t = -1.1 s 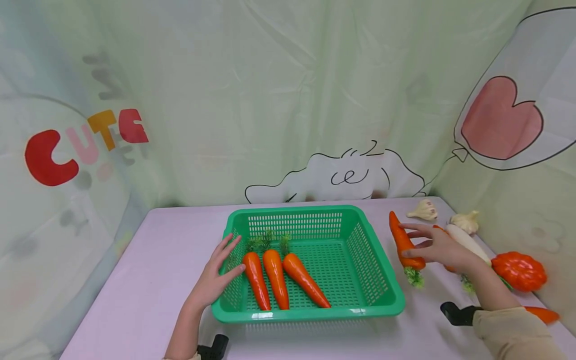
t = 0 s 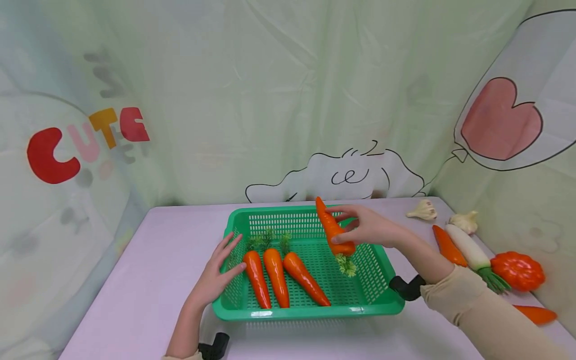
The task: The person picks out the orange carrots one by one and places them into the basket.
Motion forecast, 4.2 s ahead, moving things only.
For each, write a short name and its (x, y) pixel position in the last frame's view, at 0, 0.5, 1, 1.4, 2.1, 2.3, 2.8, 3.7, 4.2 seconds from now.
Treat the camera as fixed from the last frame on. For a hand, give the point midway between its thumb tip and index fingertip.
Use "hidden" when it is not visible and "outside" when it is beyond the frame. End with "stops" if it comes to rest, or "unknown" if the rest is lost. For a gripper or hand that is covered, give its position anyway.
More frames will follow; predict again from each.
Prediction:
orange toy carrot: (334, 230) (295, 248) (271, 265) (266, 272) (272, 278) stops
right hand: (342, 226) (303, 244) (279, 261) (278, 266) (281, 257) (285, 251) (313, 229) (385, 205) (419, 206)

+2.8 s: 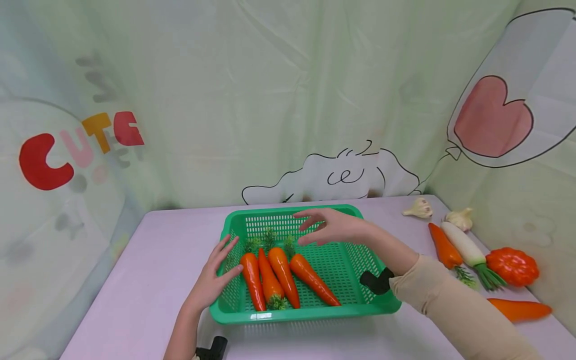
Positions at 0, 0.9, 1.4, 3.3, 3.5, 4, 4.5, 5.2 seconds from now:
orange toy carrot: (444, 246) (444, 246) (444, 246) (436, 246) (432, 241) (415, 229) (391, 228) (354, 238)
right hand: (309, 230) (380, 205) (414, 205) (447, 241) (445, 237) (428, 226) (403, 223) (366, 235)

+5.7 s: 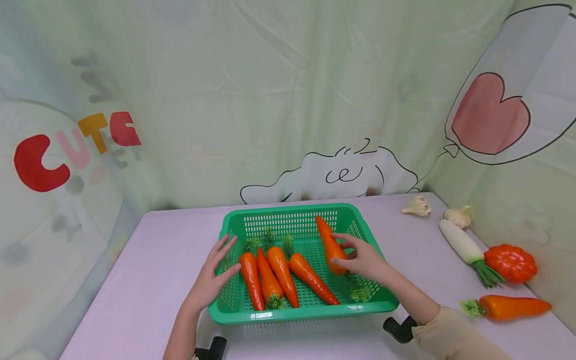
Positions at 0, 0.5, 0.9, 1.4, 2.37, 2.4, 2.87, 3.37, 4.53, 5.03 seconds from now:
orange toy carrot: (331, 247) (327, 260) (327, 266) stops
orange toy carrot: (511, 307) (511, 307) (511, 307) (511, 307) (511, 307) (511, 307) (511, 307) (511, 307) (512, 322) (514, 317)
right hand: (344, 247) (340, 261) (340, 266) (342, 257) (402, 235) (406, 234) (460, 240) (505, 265) (527, 304) (527, 308)

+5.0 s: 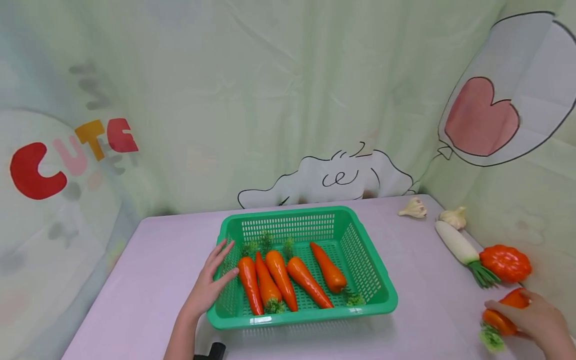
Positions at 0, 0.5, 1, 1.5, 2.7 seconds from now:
orange toy carrot: (507, 312) (466, 284) (396, 235) (340, 234) (292, 266)

